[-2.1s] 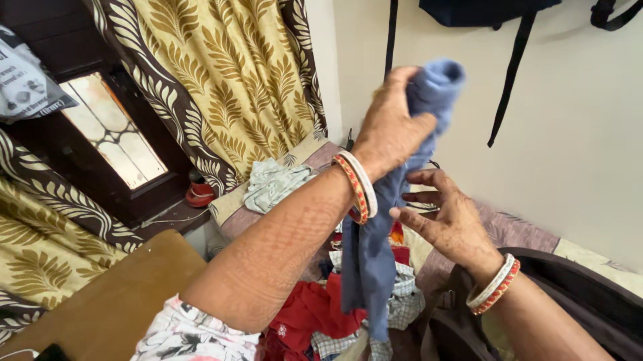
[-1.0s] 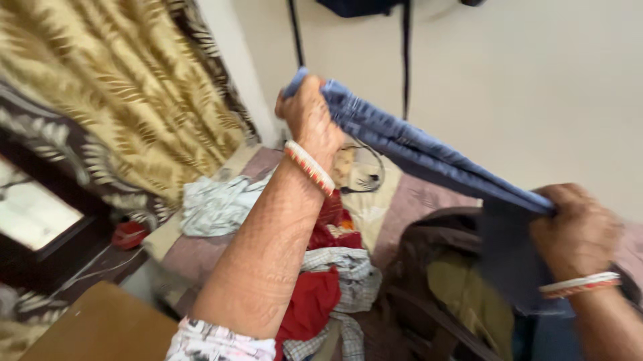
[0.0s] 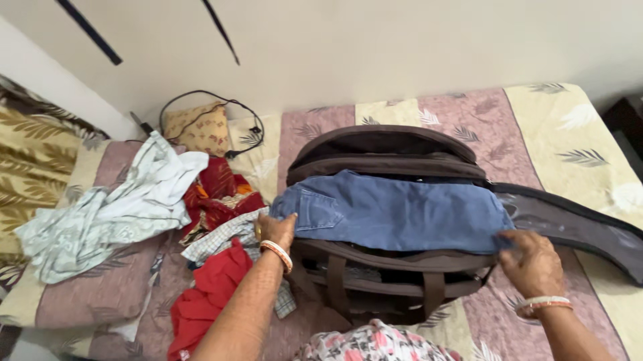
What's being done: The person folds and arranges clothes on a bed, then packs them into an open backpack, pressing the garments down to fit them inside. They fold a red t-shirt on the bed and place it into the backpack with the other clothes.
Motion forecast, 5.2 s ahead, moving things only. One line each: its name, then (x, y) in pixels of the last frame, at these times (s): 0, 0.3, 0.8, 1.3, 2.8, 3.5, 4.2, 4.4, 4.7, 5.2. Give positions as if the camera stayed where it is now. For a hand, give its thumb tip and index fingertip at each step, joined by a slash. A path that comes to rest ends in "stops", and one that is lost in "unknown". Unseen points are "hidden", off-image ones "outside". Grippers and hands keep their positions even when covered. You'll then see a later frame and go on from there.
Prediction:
blue denim jeans: (392, 214) (389, 216) (393, 216) (386, 215) (382, 221) (392, 217) (376, 218) (350, 218) (359, 218) (361, 218)
left hand: (294, 215)/(271, 216) (370, 230)/(363, 208) (392, 265)/(394, 223) (426, 263)/(426, 226) (480, 279)/(485, 250) (456, 238)/(434, 193) (444, 234)/(442, 216) (374, 199)/(394, 208) (394, 235)/(379, 207) (416, 219)/(404, 206)
right hand: (500, 253)/(500, 234) (497, 231)/(509, 233) (508, 222)/(503, 225) (492, 220)/(490, 223) (508, 238)/(500, 247) (521, 215)/(512, 217) (465, 221)/(488, 178) (395, 222)/(417, 188) (439, 224)/(464, 206) (422, 218)/(423, 216)

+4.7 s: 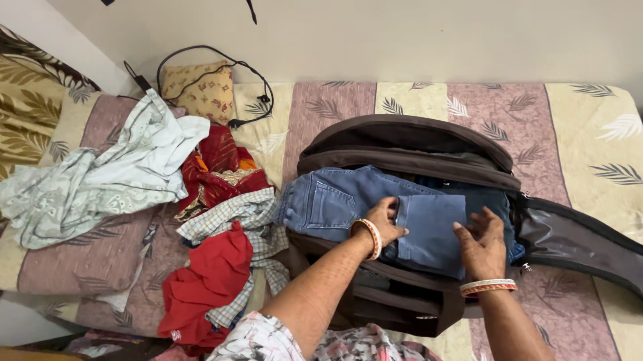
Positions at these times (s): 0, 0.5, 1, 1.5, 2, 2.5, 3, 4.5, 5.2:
blue denim jeans: (370, 209) (369, 209) (331, 197) (338, 206) (308, 175) (350, 186) (430, 166) (374, 205) (373, 208)
left hand: (404, 230)/(392, 198) (434, 220)/(420, 202) (287, 186)/(314, 192) (322, 206)/(301, 193) (290, 168)/(303, 174) (347, 169)/(363, 168) (408, 157)/(418, 147) (348, 247)/(347, 228) (240, 284)/(215, 267)
right hand: (457, 227)/(486, 211) (437, 218)/(438, 214) (300, 218)/(320, 186) (365, 204)/(378, 199) (325, 200)/(322, 168) (352, 266)/(341, 213) (449, 188)/(445, 165) (383, 246)/(370, 200) (292, 230)/(292, 202)

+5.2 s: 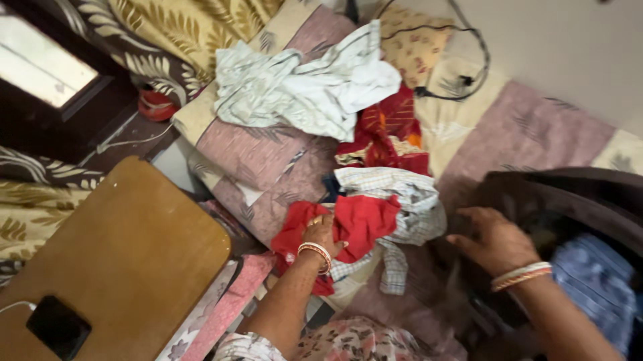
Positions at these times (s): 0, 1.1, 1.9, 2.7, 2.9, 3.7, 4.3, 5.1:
red t-shirt: (337, 229) (315, 251) hidden hidden hidden hidden hidden hidden
left hand: (347, 244)/(333, 215) (365, 230)/(359, 227) outside/(495, 355) outside outside outside outside outside
right hand: (452, 239)/(462, 210) (394, 257)/(381, 250) outside outside outside outside unknown

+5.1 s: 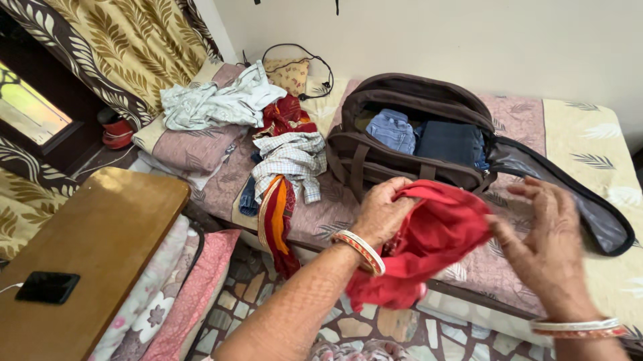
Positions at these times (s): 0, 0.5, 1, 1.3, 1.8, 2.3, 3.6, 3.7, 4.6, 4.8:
red t-shirt: (427, 239) (410, 244) (424, 242) (410, 262) (435, 263) (435, 253) (416, 260) (418, 267) (421, 276) (418, 273)
left hand: (416, 200)/(419, 194) (390, 192)/(389, 185) (362, 180)/(371, 182) (424, 206)/(433, 211) (419, 259)/(421, 234) (416, 254)/(420, 222) (388, 208)/(397, 206) (395, 223)/(405, 217) (420, 266)/(425, 236) (407, 238)/(411, 228)
right hand: (486, 224)/(510, 197) (460, 236)/(447, 232) (480, 251)/(473, 248) (437, 257)/(444, 215) (475, 235)/(451, 223) (496, 224)/(483, 216) (441, 253)/(434, 249) (452, 243)/(440, 238) (466, 242)/(449, 237) (457, 240)/(441, 236)

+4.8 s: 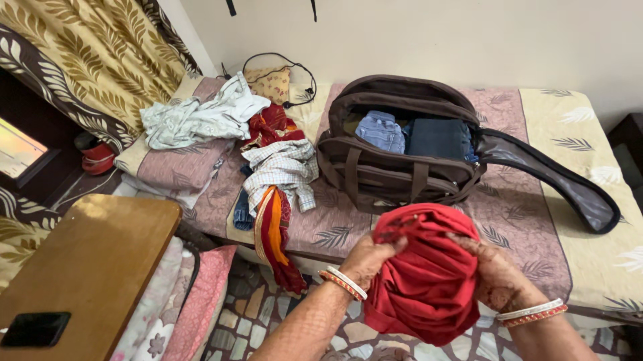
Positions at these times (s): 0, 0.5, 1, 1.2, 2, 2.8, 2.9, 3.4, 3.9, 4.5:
red t-shirt: (422, 273) (411, 274) (405, 267) (403, 269) (428, 257) (437, 250) (440, 248) (407, 251) (420, 267) (438, 264)
left hand: (407, 239)/(410, 229) (404, 252)/(406, 229) (378, 233)/(386, 226) (389, 243)/(392, 227) (459, 313)/(438, 289) (461, 297)/(456, 264) (463, 297)/(456, 261) (403, 221)/(403, 205) (422, 234)/(428, 217) (414, 218)/(402, 214)
right hand: (456, 236)/(440, 233) (447, 242)/(430, 240) (415, 257)/(410, 238) (430, 243)/(416, 241) (416, 241)/(417, 229) (414, 237)/(416, 231) (411, 230)/(408, 226) (434, 252)/(426, 247) (462, 272)/(446, 271) (483, 240)/(445, 230)

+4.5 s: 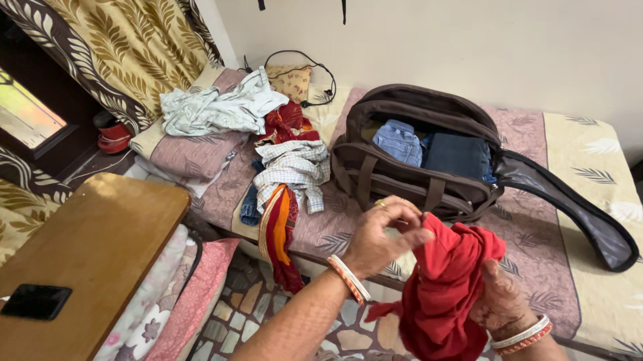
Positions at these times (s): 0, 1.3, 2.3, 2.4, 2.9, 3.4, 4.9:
red t-shirt: (447, 286) (469, 249) (438, 275) (433, 267) (438, 278) (436, 290) (429, 296)
left hand: (430, 237)/(417, 230) (369, 217)/(382, 215) (402, 225)/(414, 216) (410, 226)/(421, 215) (412, 229)/(423, 224) (410, 238)/(416, 225) (418, 262)/(427, 251)
right hand: (496, 266)/(456, 250) (551, 241)/(535, 230) (498, 252)/(478, 240) (501, 245)/(477, 237) (461, 282)/(448, 266) (468, 273)/(456, 260) (471, 268)/(456, 261)

